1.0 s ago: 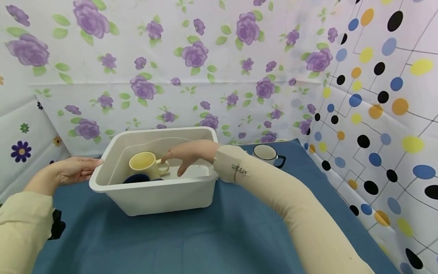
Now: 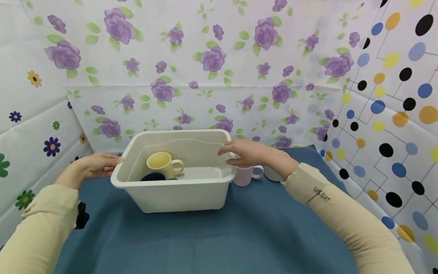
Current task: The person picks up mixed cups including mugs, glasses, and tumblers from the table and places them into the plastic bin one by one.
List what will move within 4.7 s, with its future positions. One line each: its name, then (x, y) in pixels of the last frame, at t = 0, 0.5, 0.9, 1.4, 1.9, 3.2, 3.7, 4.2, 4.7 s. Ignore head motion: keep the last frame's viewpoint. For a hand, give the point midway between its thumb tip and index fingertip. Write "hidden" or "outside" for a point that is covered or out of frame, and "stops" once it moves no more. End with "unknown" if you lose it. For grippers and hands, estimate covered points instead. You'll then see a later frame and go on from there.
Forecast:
right hand: (220, 161) (232, 156) (239, 156) (245, 159) (239, 158) (233, 162) (236, 163) (238, 161) (240, 158)

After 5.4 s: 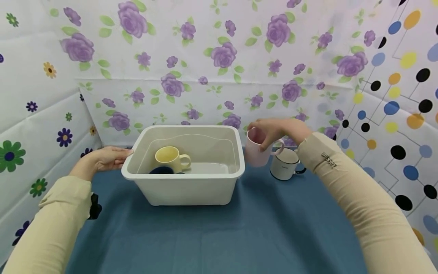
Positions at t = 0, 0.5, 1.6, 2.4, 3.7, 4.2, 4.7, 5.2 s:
pink mug: (257, 148) (260, 137) (235, 131) (215, 140) (205, 159) (206, 161) stops
right hand: (250, 141) (252, 128) (226, 122) (207, 132) (198, 153) (199, 156) stops

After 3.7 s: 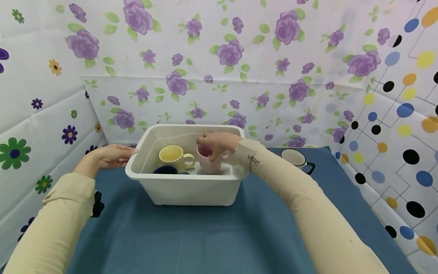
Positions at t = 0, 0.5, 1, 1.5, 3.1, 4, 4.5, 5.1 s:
right hand: (202, 153) (204, 156) (204, 157) (201, 157) (209, 157) (222, 149) (233, 147) (253, 149)

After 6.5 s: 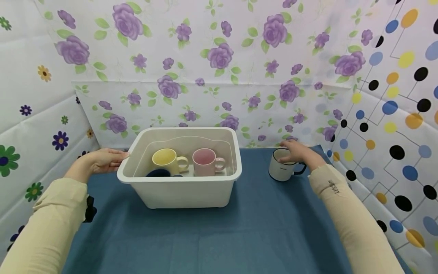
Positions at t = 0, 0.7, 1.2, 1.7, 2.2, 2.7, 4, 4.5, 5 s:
white mug with black rim and handle: (282, 165) (282, 165) (281, 166) (279, 166) (278, 165) (276, 164) (274, 160) (270, 158) (258, 149)
right hand: (275, 153) (272, 155) (272, 156) (271, 156) (270, 156) (269, 154) (267, 150) (264, 147) (256, 139)

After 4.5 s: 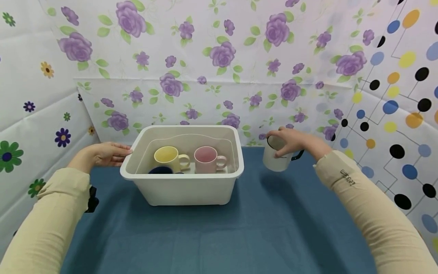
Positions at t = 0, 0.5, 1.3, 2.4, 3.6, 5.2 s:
white mug with black rim and handle: (277, 154) (271, 143) (251, 135) (223, 141) (209, 158) (206, 169)
right hand: (265, 146) (258, 137) (240, 129) (211, 135) (197, 155) (197, 172)

